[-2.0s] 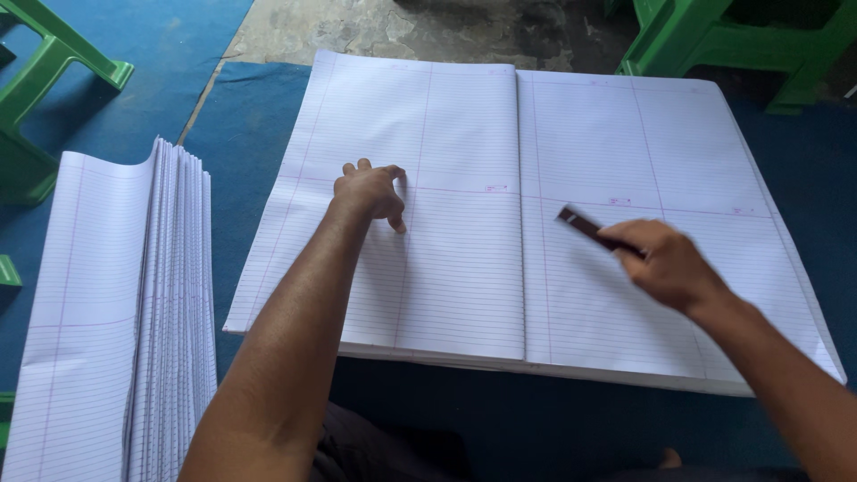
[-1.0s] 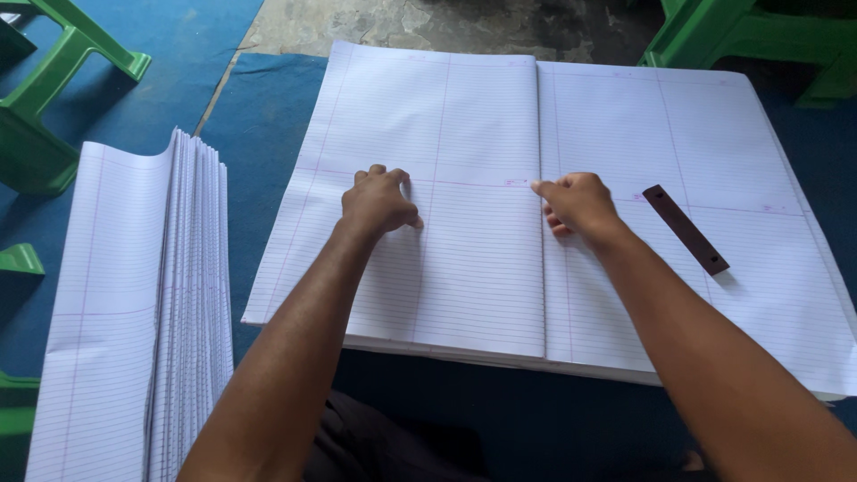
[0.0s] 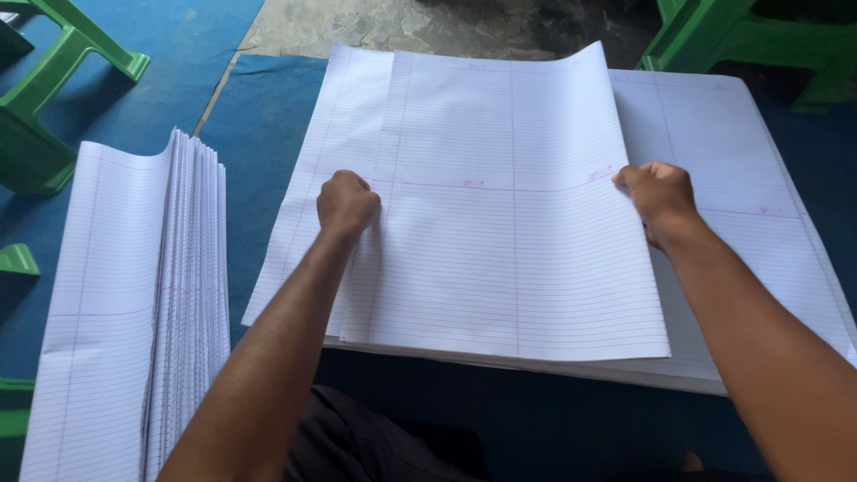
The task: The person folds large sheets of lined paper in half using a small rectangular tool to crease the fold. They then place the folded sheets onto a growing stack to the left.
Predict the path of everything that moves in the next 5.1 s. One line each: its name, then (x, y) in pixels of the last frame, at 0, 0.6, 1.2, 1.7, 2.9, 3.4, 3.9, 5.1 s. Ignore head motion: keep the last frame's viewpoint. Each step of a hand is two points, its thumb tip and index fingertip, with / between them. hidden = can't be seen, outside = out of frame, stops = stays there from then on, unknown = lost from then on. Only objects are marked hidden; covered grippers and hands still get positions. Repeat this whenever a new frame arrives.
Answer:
dark brown rectangular creasing tool: (683, 232) (683, 232) (683, 232) (683, 232) (683, 232) (683, 232) (664, 213) (500, 238)
folded bundle of lined paper: (502, 194) (475, 200) (459, 196) (437, 193) (434, 197) (440, 194) (447, 196) (447, 197)
left hand: (368, 200)/(367, 195) (378, 202)/(378, 196) (380, 204)/(378, 195) (385, 200)/(374, 195) (378, 203)/(371, 195) (388, 198)/(395, 208) (410, 222)/(424, 188) (430, 246)/(440, 184)
right hand: (616, 173)/(621, 183) (530, 200)/(518, 183) (474, 211)/(510, 162) (437, 214)/(470, 164) (429, 223)/(461, 169) (465, 193)/(498, 153) (650, 231)/(675, 193) (529, 245)/(487, 246)

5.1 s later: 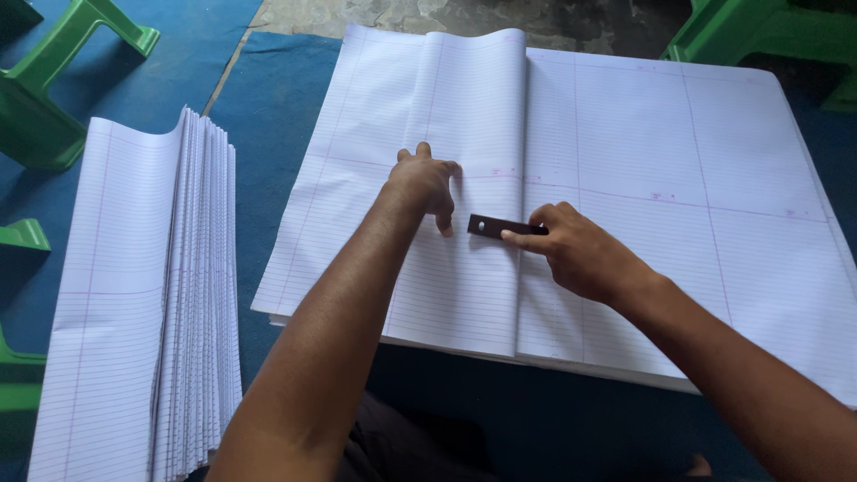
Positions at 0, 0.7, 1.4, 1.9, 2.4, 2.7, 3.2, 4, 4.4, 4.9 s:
dark brown rectangular creasing tool: (517, 232) (521, 141) (514, 61) (520, 44) (518, 94) (512, 142) (500, 245) (496, 341) (510, 364) (767, 245)
folded bundle of lined paper: (465, 187) (467, 175) (461, 165) (460, 164) (462, 171) (467, 178) (468, 186) (472, 191) stops
left hand: (446, 238)/(457, 174) (447, 231)/(460, 166) (441, 220)/(453, 154) (440, 215)/(450, 150) (442, 223)/(453, 156) (448, 229)/(446, 161) (450, 238)/(445, 171) (449, 245)/(454, 188) (448, 232)/(456, 215) (451, 234)/(467, 227)
right hand: (549, 241)/(504, 240) (540, 166)/(512, 154) (515, 78)/(513, 68) (531, 64)/(523, 47) (538, 110)/(517, 93) (533, 153)/(507, 141) (526, 252)/(497, 247) (542, 361)/(497, 348) (557, 377)/(514, 364) (787, 289)/(781, 243)

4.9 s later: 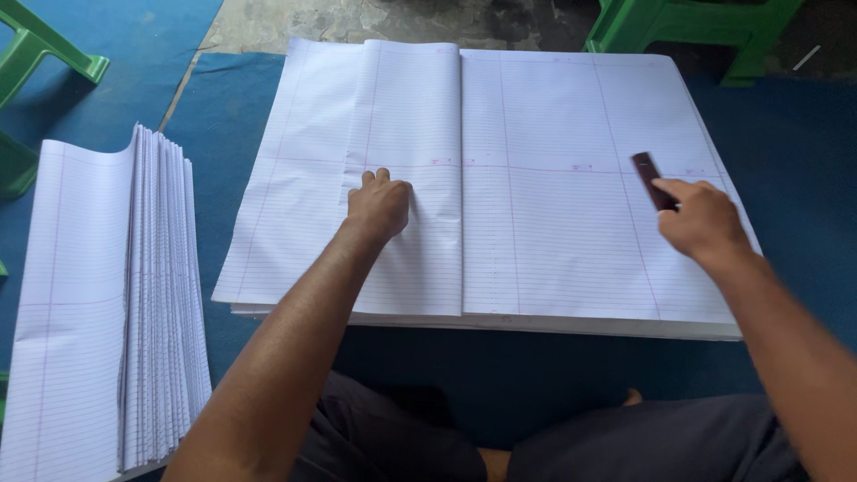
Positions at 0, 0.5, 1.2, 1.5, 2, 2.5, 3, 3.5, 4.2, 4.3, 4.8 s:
dark brown rectangular creasing tool: (656, 189) (675, 208) (679, 220) (679, 220) (679, 220) (679, 220) hidden hidden hidden hidden hidden
folded bundle of lined paper: (408, 171) (411, 168) (401, 167) (391, 161) (359, 163) (342, 191) (175, 195) (13, 307) (54, 317) (58, 314) (59, 305)
left hand: (391, 206)/(406, 200) (426, 202)/(429, 192) (452, 173)/(446, 157) (413, 137)/(416, 136) (311, 102)/(318, 86) (297, 194)/(284, 178) (133, 188)/(116, 167) outside (8, 327)/outside (12, 325)/outside (21, 320)/outside
right hand: (667, 220)/(662, 184) (677, 235)/(682, 210) (569, 189)/(570, 170) (472, 184)/(479, 174) (406, 156)/(404, 175) (368, 202)/(385, 197) (218, 205)/(241, 190) (34, 321)/(79, 294) (70, 343)/(126, 306) (75, 340)/(131, 303) (64, 300)/(93, 236)

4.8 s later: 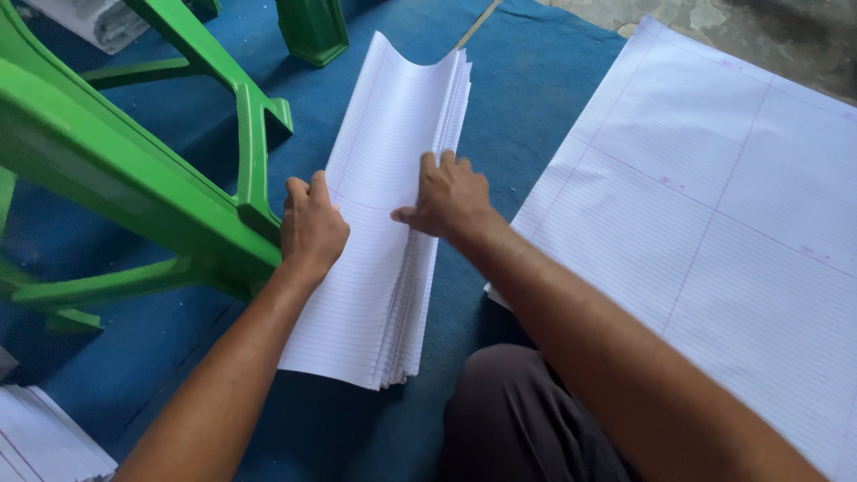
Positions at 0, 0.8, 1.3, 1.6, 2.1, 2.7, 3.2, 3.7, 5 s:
folded bundle of lined paper: (372, 214) (387, 206) (391, 198) (384, 197) (385, 196) (385, 196) (375, 194) (369, 201) (364, 212)
left hand: (335, 209)/(316, 175) (388, 129)/(377, 78) (395, 126)/(363, 90) (393, 128)/(363, 92) (391, 132)/(357, 89) (385, 122)/(356, 92) (384, 122)/(356, 92) (379, 146)/(353, 106) (338, 233)/(314, 193)
right hand: (393, 218)/(431, 166) (412, 185)/(425, 139) (408, 182)/(420, 136) (400, 138)/(415, 114) (396, 122)/(429, 90) (401, 123)/(429, 92) (378, 180)/(414, 146) (376, 186)/(415, 149) (357, 265)/(394, 222)

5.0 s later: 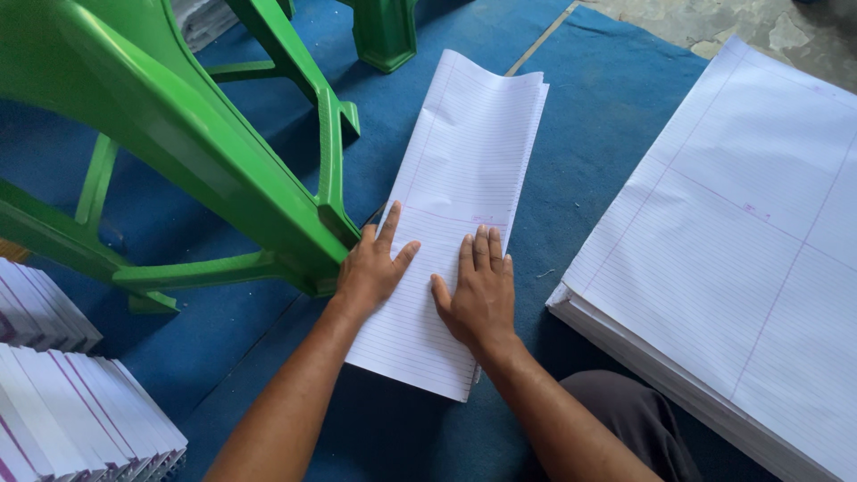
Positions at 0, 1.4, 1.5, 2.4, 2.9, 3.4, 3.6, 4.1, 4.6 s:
left hand: (419, 244)/(396, 203) (413, 209)/(388, 193) (413, 208)/(390, 195) (774, 300)/(821, 247) outside outside outside outside outside
right hand: (436, 277)/(474, 237) (497, 225)/(519, 227) (494, 219)/(518, 221) outside/(835, 287) outside outside outside outside outside

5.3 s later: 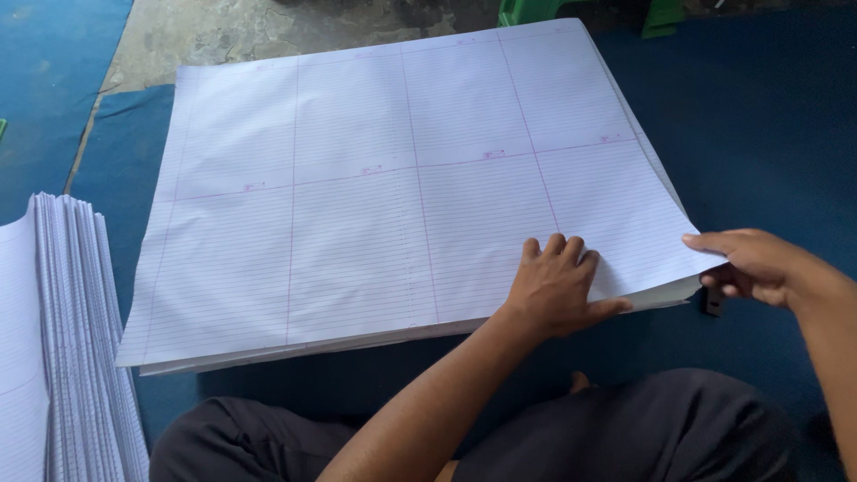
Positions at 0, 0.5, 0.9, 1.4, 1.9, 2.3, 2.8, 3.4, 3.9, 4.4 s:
left hand: (624, 304)/(587, 263) (632, 194)/(624, 196) (594, 151)/(593, 161) (561, 126)/(560, 137) (568, 114)/(565, 126) (613, 129)/(574, 124) (605, 138)/(561, 107) (627, 139)/(599, 130) (620, 140)/(599, 125) (608, 148)/(588, 118)
right hand: (689, 241)/(689, 263) (675, 255)/(700, 287) (647, 277)/(676, 293) (662, 280)/(695, 289) (658, 278)/(688, 288) (654, 279)/(681, 290) stops

